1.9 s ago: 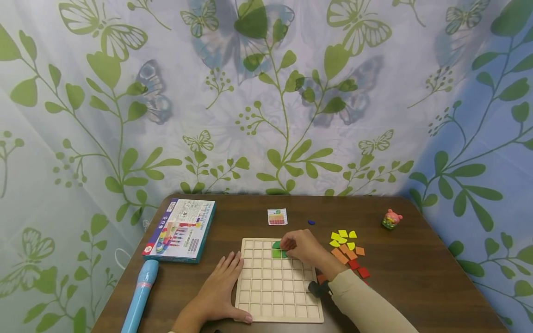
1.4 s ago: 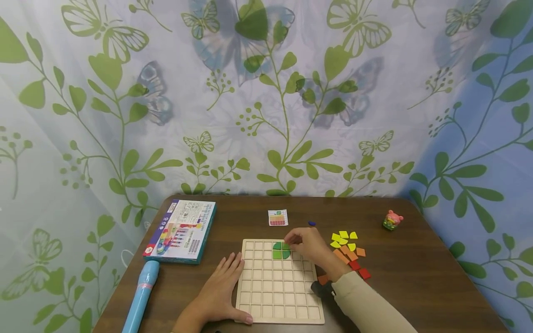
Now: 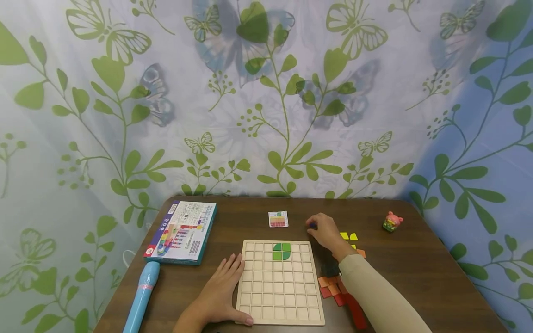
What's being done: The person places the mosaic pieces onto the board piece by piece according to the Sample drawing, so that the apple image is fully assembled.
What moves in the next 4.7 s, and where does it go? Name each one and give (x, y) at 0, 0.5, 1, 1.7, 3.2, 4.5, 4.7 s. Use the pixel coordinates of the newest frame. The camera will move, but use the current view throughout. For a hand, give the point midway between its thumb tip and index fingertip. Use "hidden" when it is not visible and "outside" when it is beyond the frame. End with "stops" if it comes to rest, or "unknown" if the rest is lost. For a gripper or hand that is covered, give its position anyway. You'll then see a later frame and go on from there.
dark blue mosaic piece: (312, 225) (312, 226) (312, 225) (300, 230) (268, 256) stops
right hand: (311, 229) (315, 228) (315, 227) (302, 233) (268, 258) (273, 253) (278, 251)

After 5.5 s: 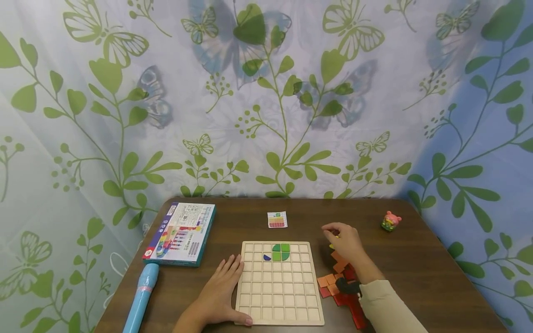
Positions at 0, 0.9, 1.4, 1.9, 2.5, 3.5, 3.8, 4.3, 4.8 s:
yellow square mosaic tile: (334, 246) (334, 246) (331, 246) (327, 247) (313, 245) (257, 267) (249, 267) stops
right hand: (327, 231) (345, 240) (336, 248) (329, 248) (314, 246) (259, 265) (253, 265) stops

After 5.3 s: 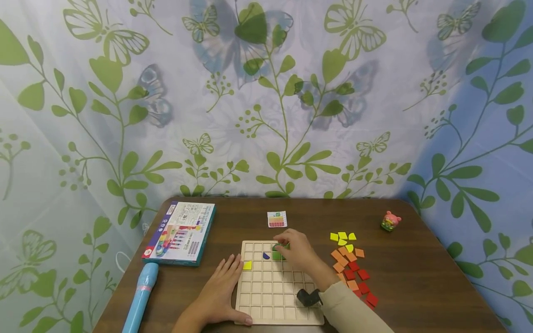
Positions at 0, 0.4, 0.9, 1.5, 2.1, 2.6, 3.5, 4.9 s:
yellow square mosaic tile: (334, 237) (334, 237) (334, 237) (332, 235) (322, 232) (300, 244) (258, 266) (257, 265)
right hand: (279, 245) (314, 233) (333, 235) (334, 236) (325, 233) (304, 246) (261, 268) (288, 243)

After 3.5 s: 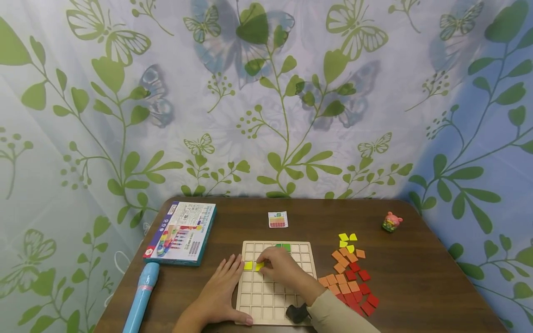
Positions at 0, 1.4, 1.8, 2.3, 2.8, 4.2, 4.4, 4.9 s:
yellow trapezoid mosaic tile: (343, 244) (343, 244) (343, 244) (343, 244) (343, 244) (329, 242) (320, 241) (300, 245)
right hand: (262, 268) (288, 244) (328, 226) (351, 228) (356, 236) (332, 242) (323, 242) (304, 246)

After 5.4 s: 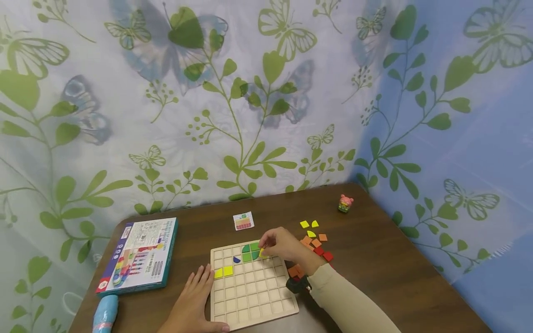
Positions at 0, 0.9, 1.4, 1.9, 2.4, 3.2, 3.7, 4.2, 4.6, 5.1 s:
yellow trapezoid mosaic tile: (261, 253) (256, 253) (251, 256) (243, 260) (238, 268) stops
right hand: (263, 252) (259, 252) (254, 255) (247, 260) (241, 267) (242, 266) (270, 235) (310, 212) (319, 223) (317, 227)

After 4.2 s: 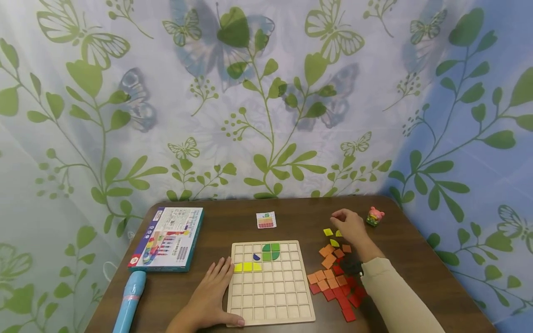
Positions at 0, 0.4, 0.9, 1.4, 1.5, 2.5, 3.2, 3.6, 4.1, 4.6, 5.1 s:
yellow trapezoid mosaic tile: (339, 233) (338, 233) (338, 234) (333, 231) (330, 231) (291, 246) (270, 262) (267, 266) stops
right hand: (336, 220) (344, 232) (341, 237) (336, 232) (334, 232) (294, 247) (273, 263) (270, 268) stops

